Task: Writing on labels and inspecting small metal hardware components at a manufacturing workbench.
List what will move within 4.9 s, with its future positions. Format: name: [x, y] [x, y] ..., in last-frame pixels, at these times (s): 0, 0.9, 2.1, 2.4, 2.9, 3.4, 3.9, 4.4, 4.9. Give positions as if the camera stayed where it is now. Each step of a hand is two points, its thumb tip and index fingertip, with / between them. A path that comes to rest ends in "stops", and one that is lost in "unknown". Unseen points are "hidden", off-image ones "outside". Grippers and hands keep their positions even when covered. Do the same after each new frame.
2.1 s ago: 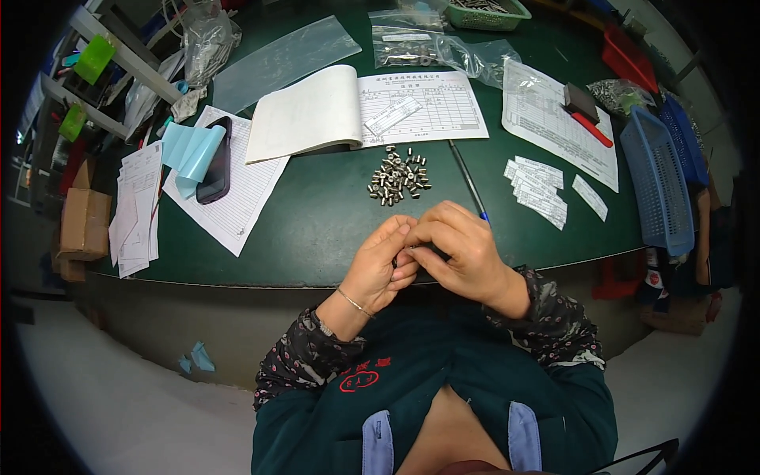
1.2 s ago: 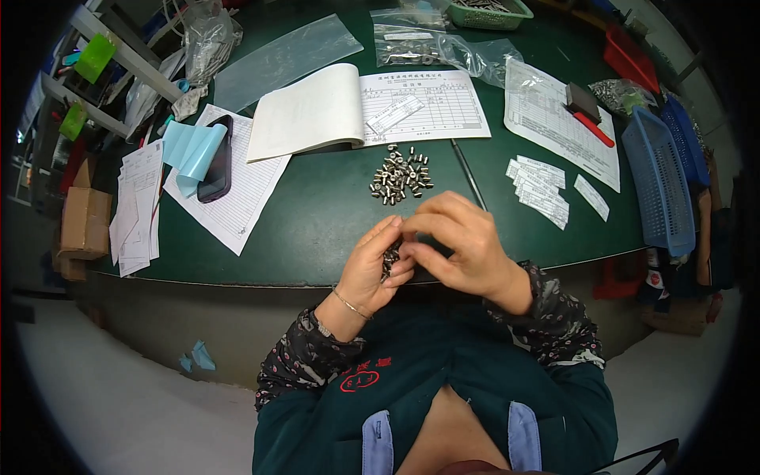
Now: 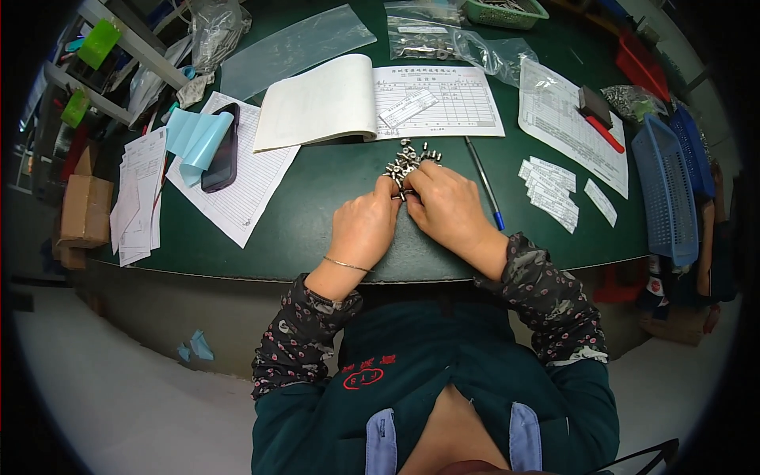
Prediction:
handful of small metal parts: hidden [392, 209] [383, 234] [381, 241] hidden hidden hidden hidden hidden
left hand: [396, 202]/[387, 193] [412, 203]/[413, 196] [413, 218]/[414, 213] [381, 192]/[393, 215] [371, 182]/[363, 175] [373, 187]/[374, 178] [374, 195]/[368, 187] [361, 201]/[352, 193] [361, 196]/[353, 186]
right hand: [413, 196]/[416, 189] [425, 213]/[425, 204] [433, 229]/[435, 218] [422, 212]/[424, 197] [412, 197]/[411, 191] [410, 210]/[406, 205] [393, 222]/[396, 214] [407, 188]/[403, 179] [389, 194]/[390, 191]

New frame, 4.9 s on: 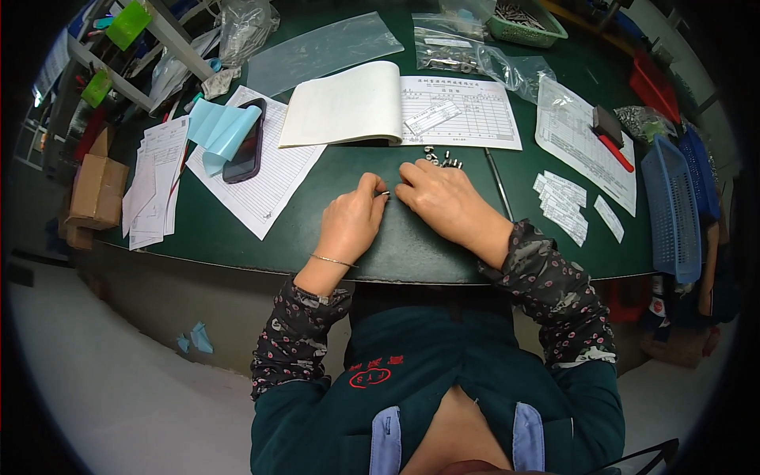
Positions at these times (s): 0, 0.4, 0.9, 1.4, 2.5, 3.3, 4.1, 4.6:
handful of small metal parts: hidden hidden [390, 217] [408, 237] hidden hidden hidden hidden
left hand: [382, 199]/[375, 189] [387, 202]/[382, 192] [415, 204]/[412, 189] [411, 198]/[423, 207] [417, 210]/[414, 203] [399, 215]/[385, 205] [431, 202]/[430, 202] [430, 210]/[430, 202]
right hand: [411, 199]/[411, 195] [412, 197]/[410, 192] [435, 206]/[437, 193] [431, 217]/[428, 203] [450, 200]/[445, 194] [441, 215]/[435, 207] [443, 214]/[443, 200] [445, 213]/[450, 203]

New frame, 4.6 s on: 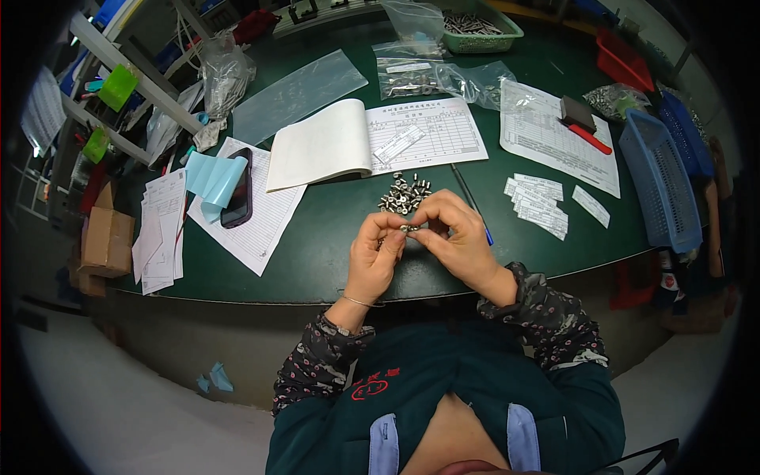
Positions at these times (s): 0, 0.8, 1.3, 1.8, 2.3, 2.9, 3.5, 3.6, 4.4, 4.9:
left hand: [402, 231]/[402, 223] [380, 217]/[411, 239] [406, 212]/[403, 205] [412, 219]/[411, 214] [386, 241]/[382, 230] [385, 225]/[373, 218] [380, 222]/[378, 218] [382, 223]/[377, 217] [412, 232]/[402, 227] [406, 232]/[400, 226]
right hand: [416, 232]/[418, 222] [415, 245]/[411, 231] [438, 210]/[436, 203] [440, 207]/[439, 201] [435, 216]/[429, 211] [434, 203]/[433, 198] [441, 205]/[439, 200] [437, 210]/[435, 204] [423, 233]/[424, 222] [423, 235]/[426, 223]

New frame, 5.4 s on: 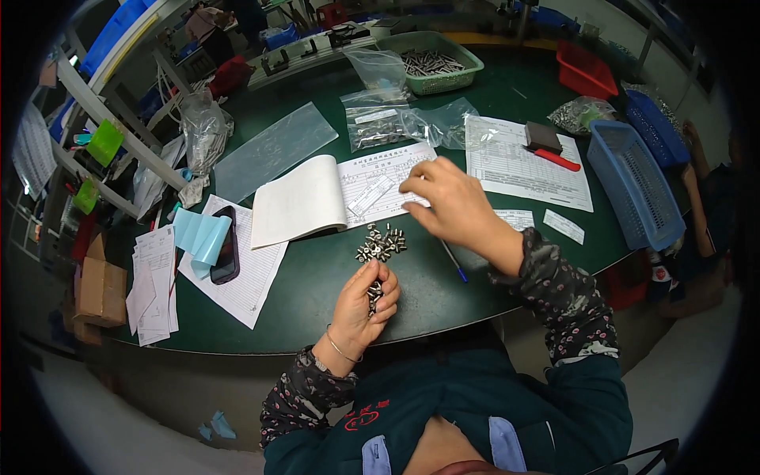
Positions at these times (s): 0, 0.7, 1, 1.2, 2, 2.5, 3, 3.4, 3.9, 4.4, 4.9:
handful of small metal parts: [374, 296] [422, 173] [423, 160] [443, 164] stops
clear zip bag: [441, 123] [437, 141] [455, 141] [451, 156] [429, 183] stops
left hand: [372, 259]/[382, 276] [415, 147]/[422, 149] [411, 140]/[416, 139] [429, 121]/[436, 124] [369, 275]/[362, 266] [380, 271]/[374, 265] [363, 259]/[360, 251] [376, 262]/[367, 259] [369, 267]/[369, 262] [362, 270]/[360, 267] [356, 252]/[353, 247]
right hand: [410, 211]/[408, 194] [452, 194]/[446, 152] [454, 204]/[443, 159] [469, 186]/[464, 145] [413, 262]/[408, 252] [395, 261]/[397, 255] [402, 248]/[402, 244] [410, 250]/[412, 245] [411, 254]/[410, 249] [412, 249]/[414, 243] [415, 257]/[416, 254]

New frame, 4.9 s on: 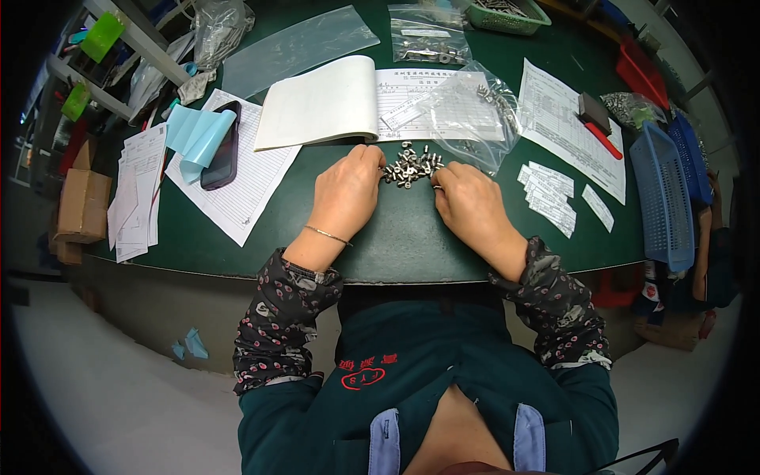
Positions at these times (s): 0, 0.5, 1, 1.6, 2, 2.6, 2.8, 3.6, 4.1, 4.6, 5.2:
pile of small metal cylinders: [412, 165] [412, 165] [412, 165] [412, 165] [412, 165] [412, 165] [412, 165] [412, 165] [412, 165] [412, 165] [393, 170]
few small metal parts: [437, 186] [413, 181] [412, 190] [424, 205] [440, 207] [456, 224] [463, 190] hidden hidden hidden hidden
left hand: [377, 172]/[375, 165] [401, 189]/[397, 180] [403, 194]/[400, 186] [415, 209]/[414, 197] [424, 209]/[432, 199] [450, 204]/[453, 182] [426, 130]/[428, 94] [433, 119]/[416, 105] [402, 180]/[387, 146] [407, 250]/[408, 244] [436, 294]/[441, 299]
right hand: [443, 190]/[445, 188] [420, 189]/[423, 182] [418, 193]/[420, 187] [435, 210]/[439, 199] [450, 210]/[454, 201] [456, 182]/[438, 201] [449, 168]/[442, 172] [483, 145]/[478, 132] [423, 167]/[431, 150] [474, 208]/[475, 191] [380, 181]/[386, 147]

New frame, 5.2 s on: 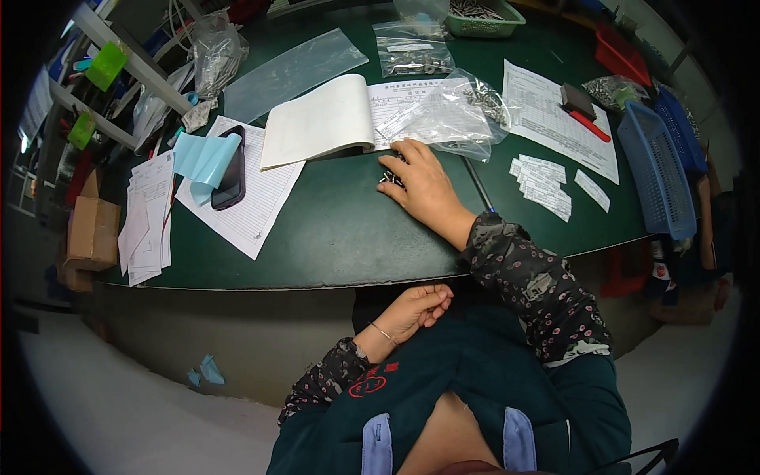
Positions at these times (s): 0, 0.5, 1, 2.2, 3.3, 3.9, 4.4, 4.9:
pile of small metal cylinders: [392, 178] [389, 173] hidden hidden [636, 83] [620, 93] hidden hidden
left hand: [445, 294]/[451, 298] [440, 284]/[448, 285] [420, 261]/[449, 255] [420, 283]/[437, 285] [628, 83]/[632, 91] [617, 95]/[612, 97] [607, 85]/[607, 73] [604, 59]/[606, 55]
right hand: [381, 190]/[383, 157] [382, 179]/[385, 167] [416, 275]/[415, 267] [443, 335]/[431, 317] [626, 106]/[622, 100] [634, 112]/[634, 112] [633, 98]/[634, 92] [640, 88]/[642, 88]

